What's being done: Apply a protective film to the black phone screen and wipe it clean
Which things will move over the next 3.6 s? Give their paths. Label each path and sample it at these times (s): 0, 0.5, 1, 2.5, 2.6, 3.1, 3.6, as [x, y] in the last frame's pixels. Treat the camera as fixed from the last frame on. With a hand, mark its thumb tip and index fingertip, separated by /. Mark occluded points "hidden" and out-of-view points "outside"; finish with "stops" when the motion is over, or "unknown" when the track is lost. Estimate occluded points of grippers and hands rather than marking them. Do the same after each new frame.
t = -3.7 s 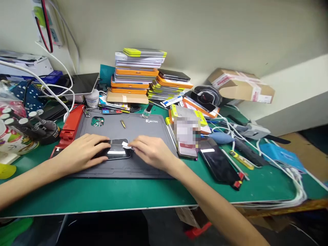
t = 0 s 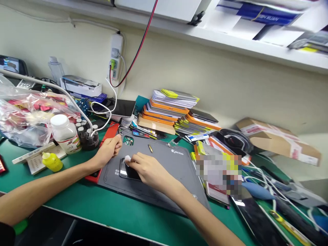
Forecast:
small white cleaning wipe: [128, 159] [158, 166] [154, 166] [161, 170] [169, 169] [187, 164] [187, 164]
left hand: [124, 134]/[115, 147] [125, 134]/[116, 146] [126, 135]/[117, 147] [135, 175]/[142, 165] [136, 175]/[141, 167] [137, 173]/[149, 168] [136, 173]/[150, 166]
right hand: [135, 164]/[127, 164] [164, 171]/[155, 168] [160, 169]/[152, 167] [166, 172]/[160, 171] [170, 165]/[167, 168] [166, 173]/[159, 169] [165, 179]/[158, 172]

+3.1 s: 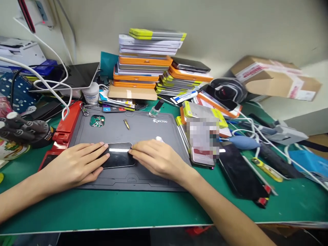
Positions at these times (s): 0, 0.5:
right hand: [137, 155]/[130, 152] [136, 163]/[126, 158]

